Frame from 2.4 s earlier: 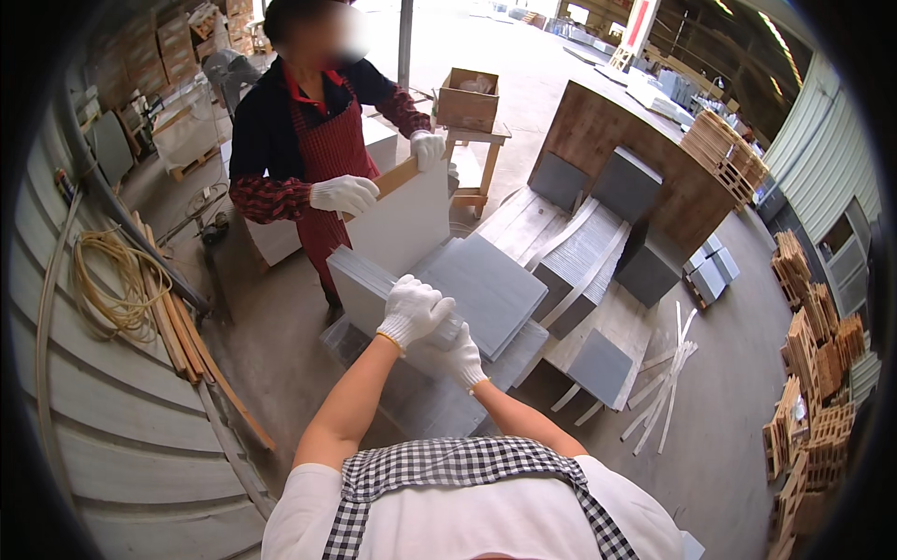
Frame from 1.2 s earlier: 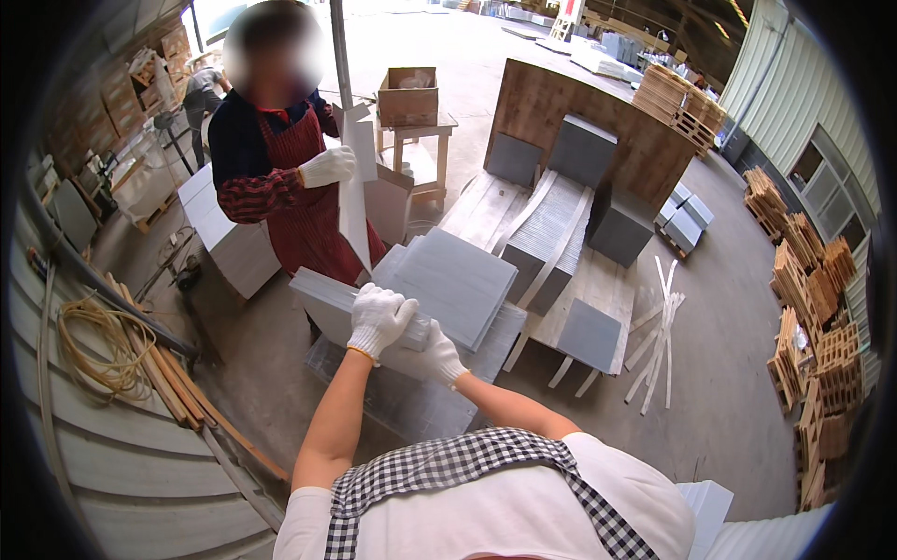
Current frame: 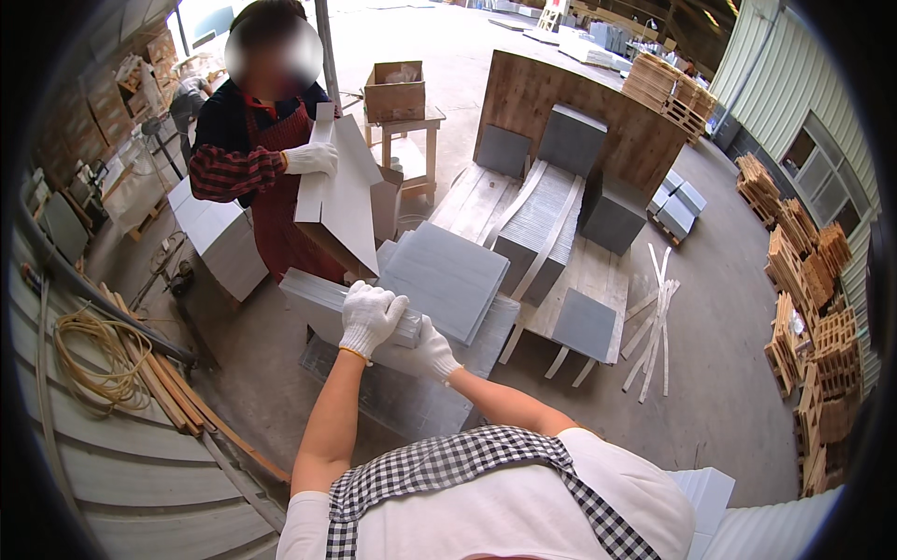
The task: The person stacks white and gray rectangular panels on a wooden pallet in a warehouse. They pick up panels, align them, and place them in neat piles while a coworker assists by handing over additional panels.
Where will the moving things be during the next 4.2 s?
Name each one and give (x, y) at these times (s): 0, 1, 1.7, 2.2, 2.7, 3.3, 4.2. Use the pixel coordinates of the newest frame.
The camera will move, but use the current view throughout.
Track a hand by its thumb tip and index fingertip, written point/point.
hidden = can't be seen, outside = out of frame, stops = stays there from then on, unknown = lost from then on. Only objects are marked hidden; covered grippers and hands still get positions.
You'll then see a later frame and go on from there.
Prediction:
stack of gray panels: (334, 308) (335, 306) (337, 310) (342, 316) (365, 328) (377, 333) hidden
white cardboard box: (341, 193) (341, 193) (341, 193) (341, 193) (341, 193) (258, 239) (347, 257)
left hand: (405, 298)/(390, 307) (403, 299)/(392, 306) (402, 300)/(389, 309) (407, 308)/(395, 302) (167, 285)/(145, 260) (181, 151)/(154, 118) (273, 182)/(274, 151)

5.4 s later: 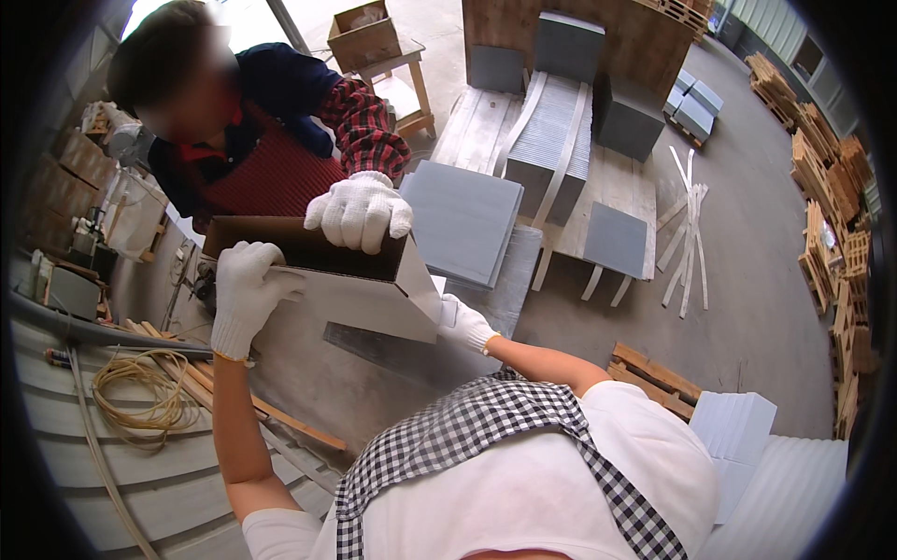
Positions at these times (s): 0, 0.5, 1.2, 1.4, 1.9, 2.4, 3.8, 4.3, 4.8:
white cardboard box: (343, 280) (366, 295) (379, 289) (390, 280) (380, 288) (378, 285) (380, 295) (377, 284) (381, 295)
left hand: (297, 281)/(274, 270) (330, 292)/(320, 284) (335, 294)/(325, 285) (375, 294)/(355, 277) (388, 296)/(362, 280) (387, 284)/(371, 276) (388, 262)/(381, 273) (388, 250)/(384, 256) (388, 250)/(384, 256)
right hand: (435, 321)/(440, 303) (452, 333)/(462, 319) (414, 283)/(416, 252) (418, 282)/(417, 241) (435, 273)/(412, 271) (426, 278)/(412, 275) (392, 311)/(400, 268) (401, 307)/(393, 259) (401, 309)/(390, 263)

